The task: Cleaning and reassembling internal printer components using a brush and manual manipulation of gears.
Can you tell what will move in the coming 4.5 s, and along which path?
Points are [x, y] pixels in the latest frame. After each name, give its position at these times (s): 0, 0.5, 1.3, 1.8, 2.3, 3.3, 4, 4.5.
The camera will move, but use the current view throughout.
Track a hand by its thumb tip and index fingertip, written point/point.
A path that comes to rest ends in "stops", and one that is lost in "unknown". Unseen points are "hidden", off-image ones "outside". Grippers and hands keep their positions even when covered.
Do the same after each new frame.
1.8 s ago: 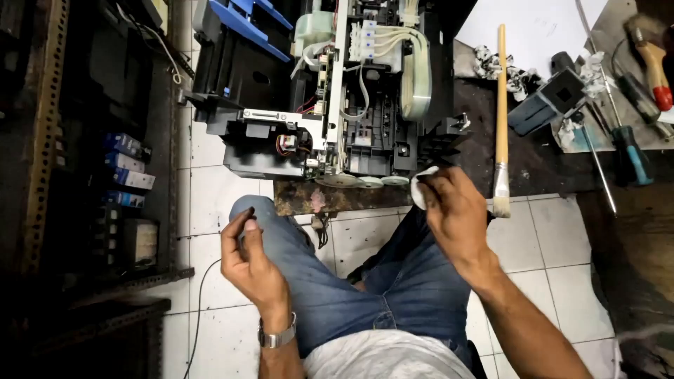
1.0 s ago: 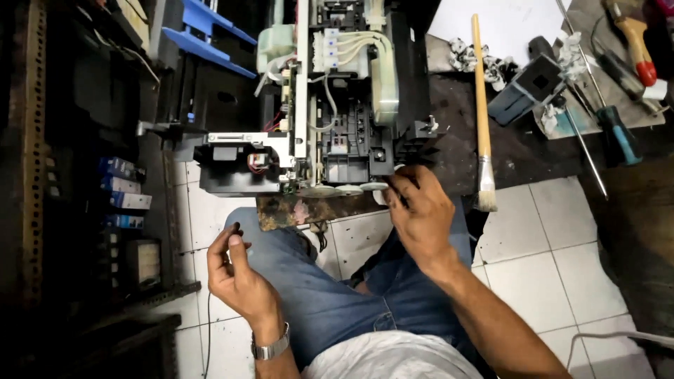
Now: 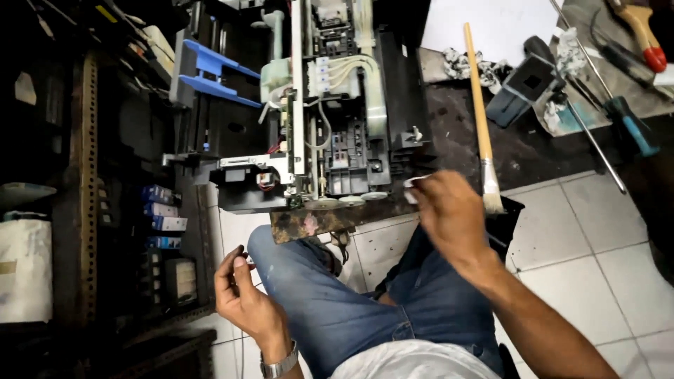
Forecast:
crumpled white tissue: [412, 189] [467, 112] [449, 113] stops
long wooden-handled paintbrush: [480, 118] [480, 118] [649, 107] outside [427, 11] [542, 219] [513, 235] [406, 288]
left hand: [238, 259]/[237, 251] [231, 263]/[233, 253] [365, 181]/[385, 139] [347, 83]/[344, 54] [332, 41]/[359, 30] unknown
right hand: [414, 194]/[416, 187] [482, 139]/[507, 125] [601, 126]/outside [409, 12]/[414, 7] [376, 50]/[382, 59] [493, 208]/[495, 204] [467, 221]/[466, 218] [405, 303]/[402, 278]

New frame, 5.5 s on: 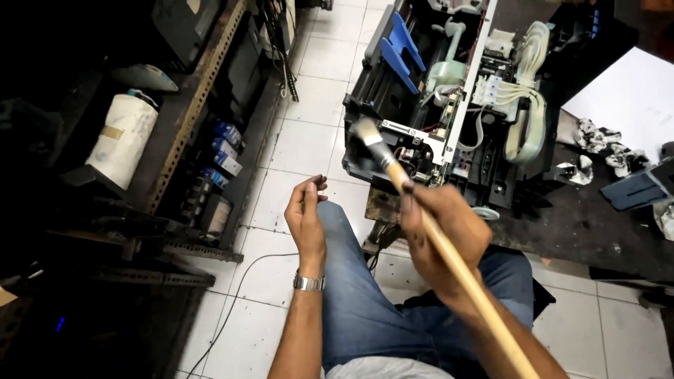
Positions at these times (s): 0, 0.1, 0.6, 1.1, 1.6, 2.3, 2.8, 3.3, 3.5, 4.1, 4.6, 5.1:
long wooden-handled paintbrush: [434, 232] [438, 229] [480, 189] [387, 241] [406, 276] [520, 340] [528, 336] [508, 310] [515, 333] [621, 342] outside [603, 341]
opened black inkjet printer: [469, 100] [469, 100] [469, 100] [469, 100] [469, 100] [474, 100] [495, 126] [497, 119] [508, 122] [503, 90] [494, 89] [497, 92]
left hand: [310, 184]/[320, 177] [310, 185]/[321, 179] [318, 182]/[324, 172] [329, 168]/[332, 150] [332, 168]/[335, 148] [379, 173]/[364, 140] [414, 150]/[389, 124] [417, 153]/[391, 124] [416, 150]/[391, 122] [410, 150]/[385, 120] [400, 146]/[376, 119] [403, 149]/[380, 120]
right hand: [403, 199]/[398, 195] [396, 180]/[393, 177] [397, 162]/[396, 161] [351, 209]/[348, 192] [376, 237]/[369, 230] [483, 305]/[476, 295] [505, 294]/[492, 289] [460, 260]/[453, 252] [442, 256]/[435, 246] [566, 300]/[547, 291] [672, 303]/[641, 296] [557, 296]/[554, 288]

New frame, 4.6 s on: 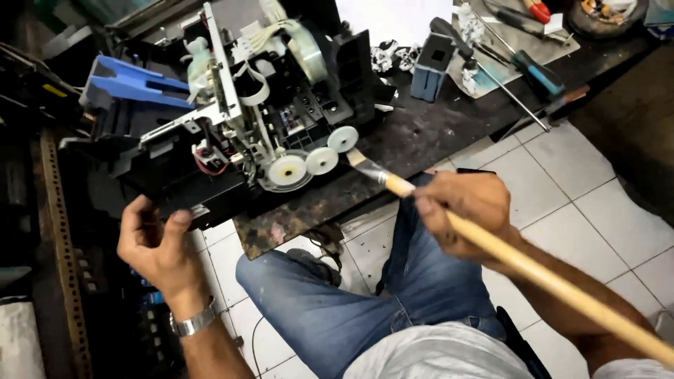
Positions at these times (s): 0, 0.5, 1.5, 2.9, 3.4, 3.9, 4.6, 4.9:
long wooden-handled paintbrush: [484, 240] [386, 270] outside [511, 22] [458, 5] [447, 46] stops
opened black inkjet printer: [234, 100] [239, 99] [222, 104] [250, 118] [250, 118] [250, 118] [250, 122] [253, 105]
left hand: [183, 210]/[157, 198] [194, 206]/[161, 195] [175, 226]/[150, 206] unknown
right hand: [425, 194]/[416, 199] [372, 240]/[365, 236] [301, 300]/[301, 295] [509, 78]/[532, 85] [502, 28]/[523, 21] unknown

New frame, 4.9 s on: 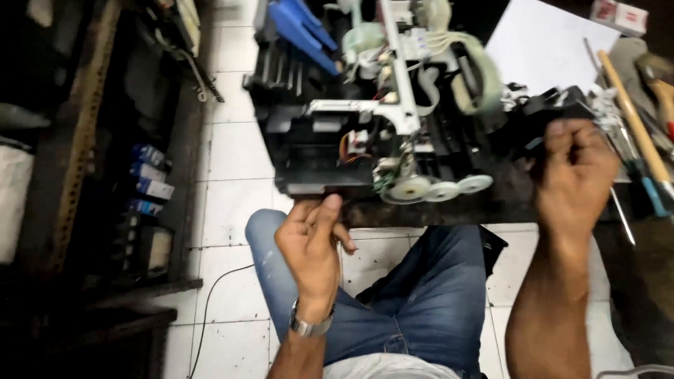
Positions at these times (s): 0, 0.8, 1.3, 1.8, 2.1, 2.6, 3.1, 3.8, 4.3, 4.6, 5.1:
opened black inkjet printer: [398, 89] [414, 31] [413, 47] [417, 46] [418, 44] [411, 31] [410, 37] [412, 44] stops
left hand: [332, 197]/[336, 216] [339, 131]/[339, 149] [386, 76]/[410, 60] [411, 71]/[413, 63] [416, 61]/[417, 58] [419, 64]/[421, 61] [412, 74]/[415, 67] [415, 70]/[419, 62] [414, 68]/[420, 61] [402, 65]/[414, 58] [403, 62]/[411, 55]
right hand: [556, 121]/[545, 145] outside/[610, 23] outside outside/[594, 1] outside/[612, 24] outside/[609, 37] outside/[607, 34] outside/[603, 8] outside/[614, 41] outside/[606, 34] outside/[604, 40]

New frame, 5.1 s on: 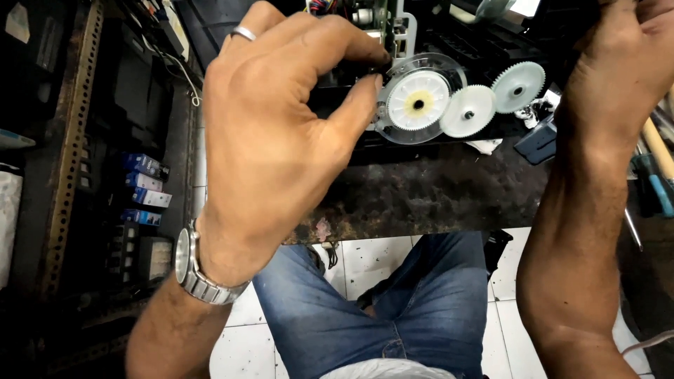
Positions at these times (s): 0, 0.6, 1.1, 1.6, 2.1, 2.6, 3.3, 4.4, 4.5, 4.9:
opened black inkjet printer: [392, 45] [392, 43] [392, 43] [389, 46] [389, 44] [392, 47] [394, 46] [390, 39] [387, 32] [382, 19]
left hand: [368, 76]/[376, 70] [372, 75]/[378, 71] [377, 68]/[371, 75] [380, 71]/[369, 86] [379, 76]/[370, 80] [369, 87]/[356, 73] [386, 89]/[371, 76] [369, 79]/[355, 72] [379, 80]/[360, 68] [384, 79]/[365, 76]
right hand: outside/[607, 31] outside/[615, 32] outside/[610, 33] outside/[611, 39] outside/[616, 38] outside/[614, 32] outside/[611, 36] outside outside/[621, 22] outside/[599, 18]

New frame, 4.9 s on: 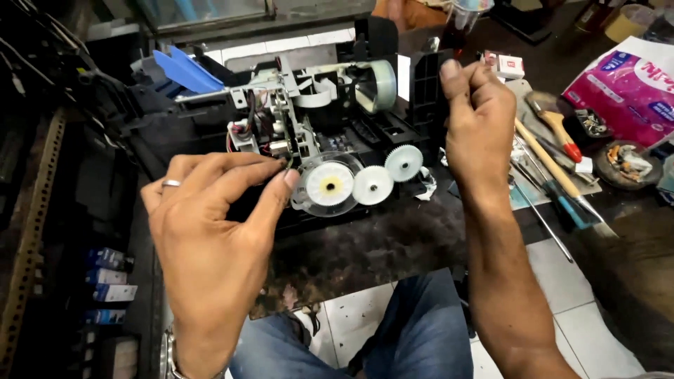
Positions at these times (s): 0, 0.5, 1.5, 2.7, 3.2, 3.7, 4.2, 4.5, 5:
opened black inkjet printer: [295, 126] [295, 119] [297, 126] [310, 133] [307, 135] [305, 137] [303, 136] stops
left hand: [298, 174]/[284, 173] [294, 175]/[283, 175] [293, 172]/[285, 174] [294, 171]/[294, 170] [278, 175]/[278, 167] [280, 176]/[286, 171] [280, 170]/[283, 175] stops
right hand: [447, 61]/[455, 103] [448, 63]/[460, 107] [452, 66]/[467, 109] [464, 60]/[467, 93] [462, 57]/[467, 94] [457, 55]/[466, 95] [455, 58]/[460, 94] [458, 57]/[463, 92] [453, 58]/[462, 102]

